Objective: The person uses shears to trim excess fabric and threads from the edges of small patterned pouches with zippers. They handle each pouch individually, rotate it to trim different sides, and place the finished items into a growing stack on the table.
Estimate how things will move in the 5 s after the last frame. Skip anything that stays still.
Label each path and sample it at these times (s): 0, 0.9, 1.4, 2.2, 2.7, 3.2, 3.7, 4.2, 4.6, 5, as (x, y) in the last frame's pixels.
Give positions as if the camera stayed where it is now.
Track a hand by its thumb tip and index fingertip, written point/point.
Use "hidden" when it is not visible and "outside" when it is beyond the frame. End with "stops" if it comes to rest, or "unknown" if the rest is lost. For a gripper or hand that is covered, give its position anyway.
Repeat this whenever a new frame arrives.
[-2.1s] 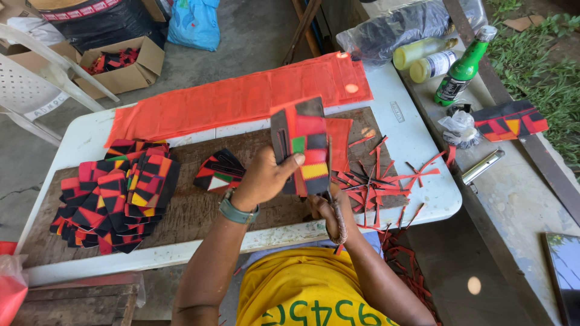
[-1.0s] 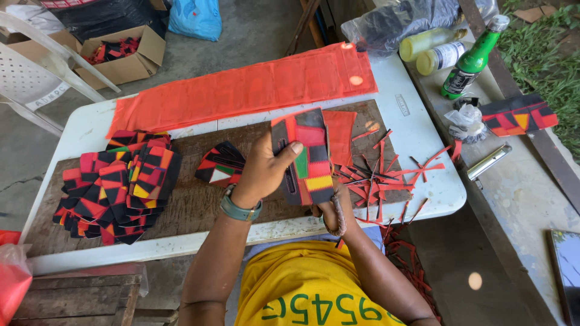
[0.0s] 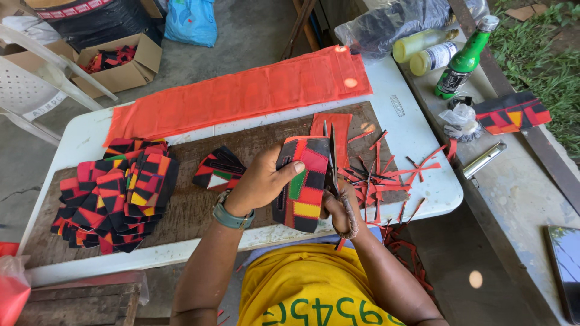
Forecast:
large shears with wrapped handles: (333, 179) (363, 153) (326, 172) (326, 173) (328, 173) (331, 177) (329, 179) (350, 192) (334, 205) (382, 184)
patchwork zipper pouch: (303, 182) (284, 147) (280, 139) (279, 130) (282, 145) (284, 147) (288, 149) (284, 137) (285, 138) (261, 128)
left hand: (302, 166)/(305, 150) (301, 151)/(301, 144) (302, 140)/(311, 130) (300, 141)/(305, 139) (312, 150)/(311, 145) (312, 155)/(313, 151) (312, 158)/(314, 153) (299, 162)/(297, 137) (294, 167)/(299, 141) (272, 148)/(272, 131)
right hand: (321, 193)/(314, 190) (342, 169)/(330, 174) (313, 182)/(310, 179) (312, 181)/(312, 192) (316, 181)/(314, 184) (312, 182)/(310, 190) (313, 186)/(314, 197) (347, 215)/(336, 225) (341, 231)/(330, 241) (391, 206)/(364, 214)

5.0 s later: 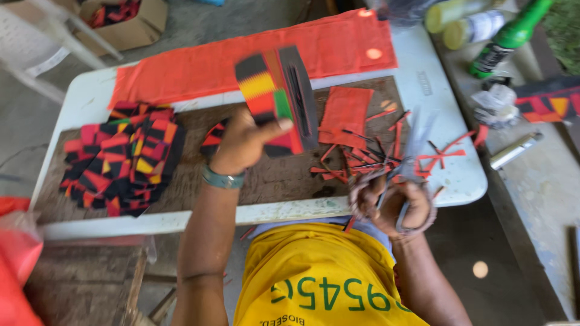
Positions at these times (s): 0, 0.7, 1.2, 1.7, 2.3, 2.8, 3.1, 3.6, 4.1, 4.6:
large shears with wrapped handles: (405, 168) (398, 161) (402, 161) (400, 151) (390, 142) (413, 148) (368, 172) (349, 168) stops
patchwork zipper pouch: (276, 101) (233, 142) stops
patchwork zipper pouch with orange backing: (345, 117) (345, 117) (368, 113) (373, 119) (380, 197) (317, 110) (298, 89) (300, 90) (302, 87) (308, 87)
left hand: (288, 124)/(288, 105) (307, 133)/(290, 119) (348, 115)/(341, 98) (334, 136)/(333, 140) (336, 211)/(337, 190) (308, 137)/(312, 118) (307, 128)/(308, 102) (312, 126)/(317, 104) stops
right hand: (413, 193)/(383, 199) (386, 175)/(374, 162) (395, 174)/(375, 166) (382, 165)/(370, 152) (375, 191)/(370, 168) (390, 168)/(385, 175) (353, 194)/(344, 188) (333, 183)/(329, 171) (330, 177)/(332, 176) (334, 177)/(329, 181)

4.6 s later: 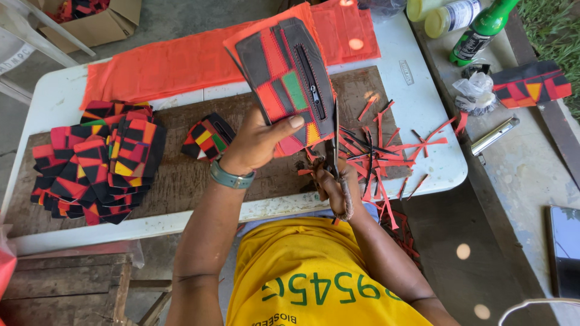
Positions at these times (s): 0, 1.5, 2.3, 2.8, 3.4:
patchwork zipper pouch with orange backing: (284, 81) (301, 115) (305, 129) (312, 134) (315, 144)
left hand: (297, 121)/(303, 99) (305, 133)/(309, 124) (306, 145)/(312, 128) (304, 141)/(306, 116) (307, 150)/(311, 126)

